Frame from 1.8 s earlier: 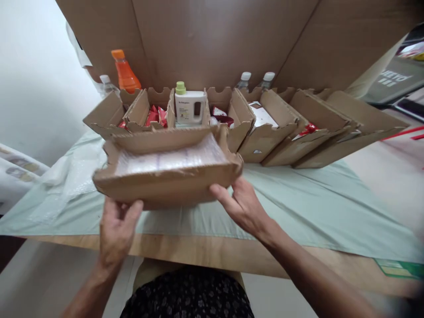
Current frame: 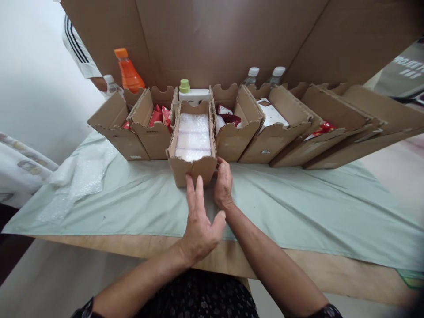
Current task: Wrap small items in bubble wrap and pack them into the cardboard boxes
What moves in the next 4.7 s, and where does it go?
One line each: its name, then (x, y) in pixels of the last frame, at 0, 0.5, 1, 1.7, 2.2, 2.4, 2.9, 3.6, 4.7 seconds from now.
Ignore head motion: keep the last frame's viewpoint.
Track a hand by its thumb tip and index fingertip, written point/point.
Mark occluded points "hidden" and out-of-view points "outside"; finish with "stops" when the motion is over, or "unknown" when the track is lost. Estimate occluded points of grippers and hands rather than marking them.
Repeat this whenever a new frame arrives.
cardboard box with bubble-wrapped contents: (193, 146) (196, 123) (194, 112) stops
cardboard box with red snack bags: (154, 124) (154, 124) (154, 124) (176, 187) (206, 184) (215, 160) (219, 155) (213, 153) (213, 153)
bubble wrap sheet: (87, 175) (87, 175) (87, 175) (87, 175) (87, 175) (87, 175) (87, 175) (87, 175) (195, 203)
left hand: (218, 210)/(200, 176) (216, 171)/(202, 149) (166, 189)/(169, 183) (113, 172)/(113, 169) (170, 213)/(152, 189) (182, 190)/(173, 169) (174, 182)/(179, 177) (128, 182)/(127, 174) (213, 237)/(212, 235)
right hand: (223, 163)/(215, 158) (221, 163)/(213, 160) (187, 158)/(186, 146) (226, 200)/(220, 197) (232, 217)/(234, 206) (236, 187)/(239, 180) (232, 187)/(238, 190) (237, 188)/(241, 190) (214, 232)/(211, 222)

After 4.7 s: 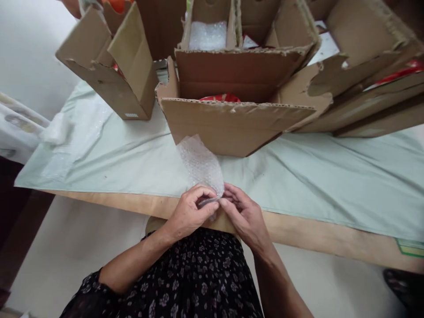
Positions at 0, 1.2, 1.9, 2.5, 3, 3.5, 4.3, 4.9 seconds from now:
bubble wrap sheet: (201, 168) (214, 195) (215, 187) (214, 195) (210, 194) stops
left hand: (218, 201)/(216, 200) (196, 193)/(201, 185) (211, 192)/(219, 178) (200, 180)/(199, 175) (213, 191)/(209, 165) (204, 199)/(208, 178) (201, 190)/(205, 170) (183, 230)/(195, 198)
right hand: (220, 198)/(216, 187) (242, 206)/(230, 204) (227, 196)/(223, 180) (232, 194)/(222, 184) (218, 191)/(217, 170) (235, 205)/(235, 186) unknown

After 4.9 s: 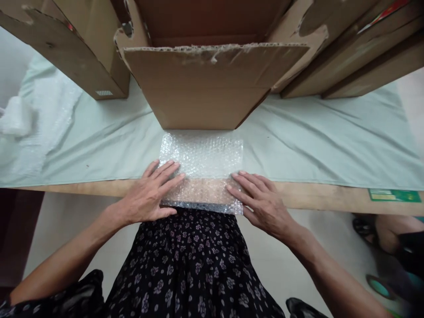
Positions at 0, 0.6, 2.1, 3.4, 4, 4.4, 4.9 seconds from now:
bubble wrap sheet: (201, 172) (203, 164) (201, 155) (189, 168) (180, 178) (178, 163) (177, 165)
left hand: (177, 208)/(185, 175) (169, 165)/(172, 166) (179, 169)/(183, 162) (157, 158)/(170, 157) (154, 165)/(171, 158) (159, 196)/(165, 182) (158, 184)/(163, 175)
right hand: (236, 200)/(224, 187) (237, 184)/(238, 167) (222, 177)/(218, 166) (210, 198)/(196, 198) (179, 211)/(172, 213) (172, 190)/(163, 185) (184, 189)/(180, 181)

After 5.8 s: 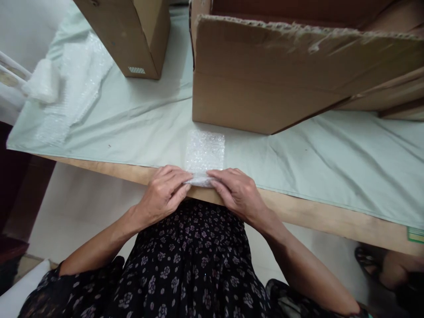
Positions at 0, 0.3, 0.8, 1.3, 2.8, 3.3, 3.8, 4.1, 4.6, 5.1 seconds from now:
cardboard box with red snack bags: (282, 57) (282, 57) (282, 57) (282, 57) (286, 52) (280, 62) (183, 27) (333, 85) (198, 102) (185, 70)
bubble wrap sheet: (204, 161) (206, 157) (208, 158) (209, 158) hidden (328, 56) stops
left hand: (188, 183)/(195, 178) (189, 164)/(191, 155) (194, 157)/(197, 149) (201, 171)/(201, 162) (255, 64)/(290, 35) (223, 94)/(212, 59) unknown
right hand: (213, 180)/(207, 175) (212, 183)/(209, 173) (221, 169)/(220, 159) (221, 164)/(213, 159) (289, 68)/(324, 57) (328, 103)/(328, 93) (319, 76)/(298, 69) (363, 143)/(356, 142) (250, 155)/(268, 125) (214, 134)/(214, 100)

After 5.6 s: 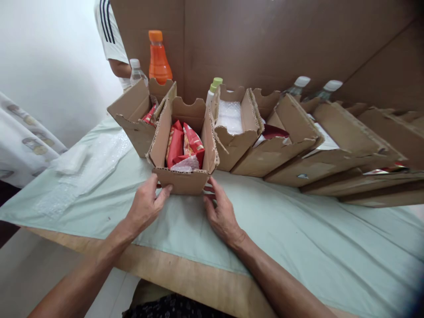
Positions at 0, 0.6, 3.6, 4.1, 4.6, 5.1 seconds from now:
cardboard box with red snack bags: (184, 148) (184, 131) stops
curled bubble wrap sheet: (70, 160) (70, 160) (113, 184) (237, 242) (226, 252) (229, 242)
left hand: (168, 184)/(168, 181) (189, 177)/(192, 171) (84, 188)/(93, 188) (164, 229)/(179, 207) (176, 220)/(178, 200) (193, 255)/(204, 248)
right hand: (206, 196)/(205, 175) (205, 197)/(200, 183) (251, 248)/(248, 236) (254, 264)/(248, 264) (287, 263)/(278, 263) (295, 269)/(301, 254)

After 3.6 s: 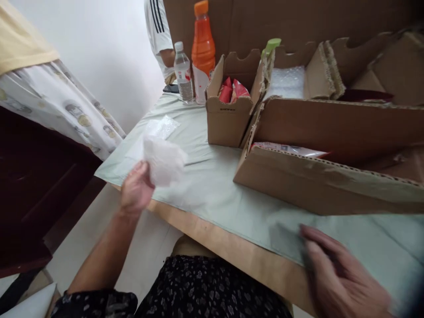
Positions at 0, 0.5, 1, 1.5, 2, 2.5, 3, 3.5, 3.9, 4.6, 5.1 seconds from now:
curled bubble wrap sheet: (164, 161) (288, 227) (269, 236) (273, 230) (275, 234) (286, 258) outside (268, 249) (268, 248) (265, 248) (280, 260)
left hand: (147, 158)/(152, 160) (209, 197)/(220, 184) (217, 195)/(219, 179) (231, 230)/(243, 228) (238, 233)/(243, 223) (241, 227)/(249, 231) (238, 237)/(233, 224) (229, 199)/(231, 178) (250, 256)/(255, 221) (221, 284)/(243, 256) (217, 253)/(220, 254)
right hand: (303, 239)/(300, 227) (308, 247)/(300, 246) (361, 262)/(345, 261) (373, 278)/(389, 265) (343, 282)/(327, 275) outside/(408, 308) outside (363, 247)/(370, 233) (273, 262)/(292, 227) outside/(323, 297) outside

